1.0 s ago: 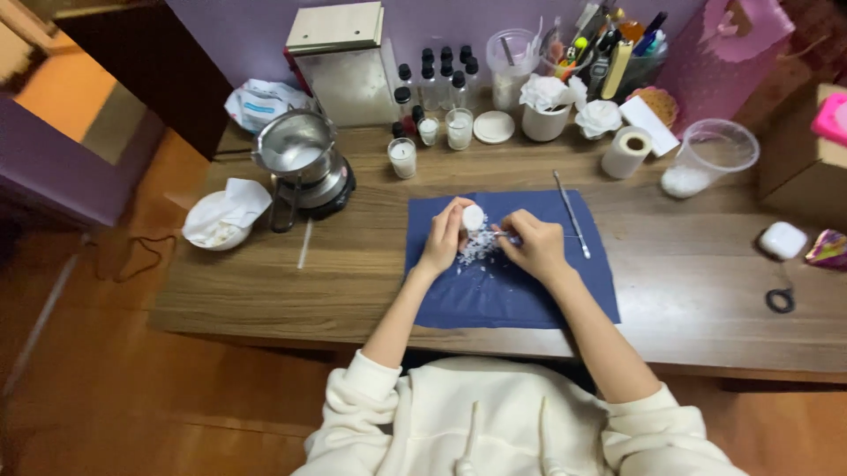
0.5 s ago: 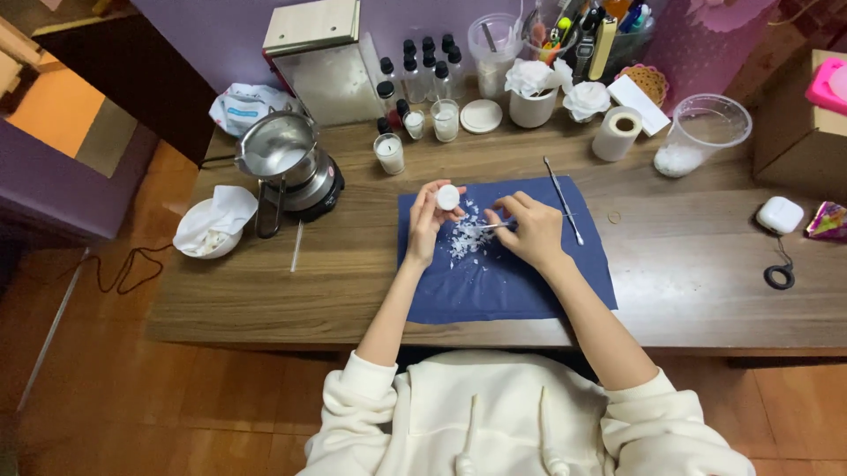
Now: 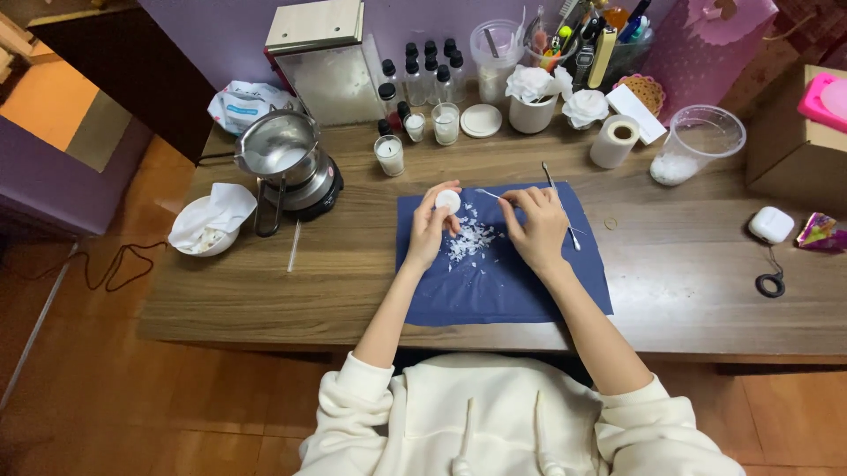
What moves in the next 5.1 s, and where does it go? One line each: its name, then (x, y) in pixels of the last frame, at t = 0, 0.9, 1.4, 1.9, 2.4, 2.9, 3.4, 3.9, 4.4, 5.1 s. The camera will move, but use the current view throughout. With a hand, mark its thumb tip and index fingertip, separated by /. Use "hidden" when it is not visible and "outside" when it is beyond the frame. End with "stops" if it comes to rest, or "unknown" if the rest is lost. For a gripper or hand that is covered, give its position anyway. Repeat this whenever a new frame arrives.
small white round candle: (447, 202) (456, 219) (457, 222) (452, 221) (456, 220) (454, 220) (452, 223) (450, 226) (447, 227) (451, 218)
thin metal carving tool: (521, 209) (520, 226) stops
left hand: (447, 205)/(460, 192) (478, 229)/(468, 206) (473, 226)/(467, 219) (473, 225)/(461, 220) (475, 229)/(469, 213) (471, 225)/(464, 215) (474, 225)/(460, 224) (472, 226)/(456, 230) (470, 230)/(454, 230) (472, 221)/(459, 215)
right hand: (502, 198)/(503, 201) (483, 223)/(488, 228) (485, 225)/(489, 229) (483, 221)/(486, 227) (482, 224)/(484, 229) (481, 223)/(482, 228) (485, 222)/(485, 229) (488, 221)/(486, 226) (489, 222)/(487, 227) (482, 219)/(486, 223)

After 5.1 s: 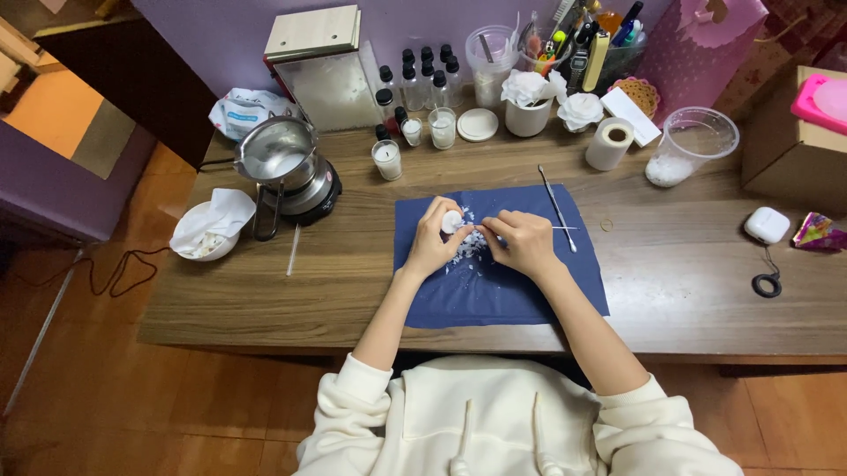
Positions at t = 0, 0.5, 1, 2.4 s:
left hand: (473, 224)/(459, 219) (471, 227)/(456, 243) (474, 231)/(467, 221) (478, 235)/(460, 205)

